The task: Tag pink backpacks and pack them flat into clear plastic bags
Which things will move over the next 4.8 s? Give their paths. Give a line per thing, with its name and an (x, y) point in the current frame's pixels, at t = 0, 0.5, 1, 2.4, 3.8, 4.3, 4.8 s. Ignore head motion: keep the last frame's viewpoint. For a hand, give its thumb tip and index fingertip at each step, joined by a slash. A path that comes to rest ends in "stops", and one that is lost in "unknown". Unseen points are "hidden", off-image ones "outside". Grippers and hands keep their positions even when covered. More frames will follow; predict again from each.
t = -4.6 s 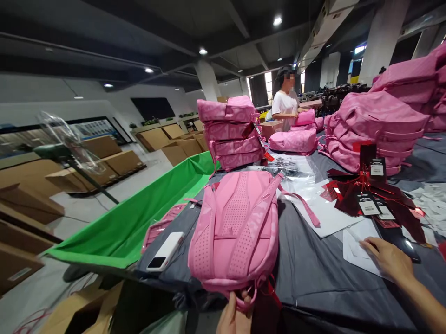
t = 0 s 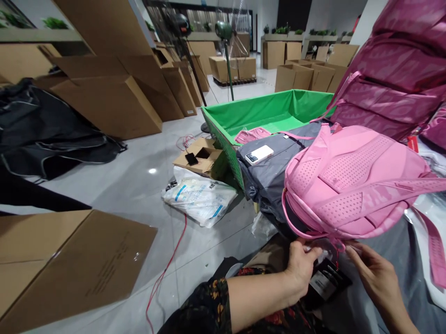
pink patterned backpack: (355, 179) (355, 178) (356, 178) (351, 181) (328, 184) (335, 185) (343, 186)
small translucent wrapper: (324, 252) (329, 247) hidden hidden (342, 272) (343, 281) (344, 292)
right hand: (344, 247)/(342, 246) (354, 250)/(354, 244) (329, 254)/(326, 243) (333, 250)/(333, 249) unknown

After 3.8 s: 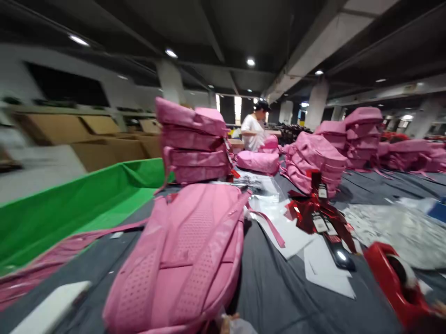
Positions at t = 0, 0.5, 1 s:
pink patterned backpack: (188, 250) (192, 247) (197, 244)
small translucent wrapper: (238, 326) outside outside

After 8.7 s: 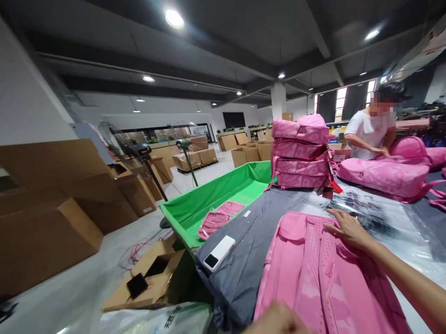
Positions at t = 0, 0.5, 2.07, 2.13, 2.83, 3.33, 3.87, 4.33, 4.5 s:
pink patterned backpack: (328, 278) (330, 278) hidden (330, 269) (323, 259) (328, 290) outside (331, 304) (331, 300)
right hand: (323, 225)/(324, 217) (335, 239)/(334, 229) unknown

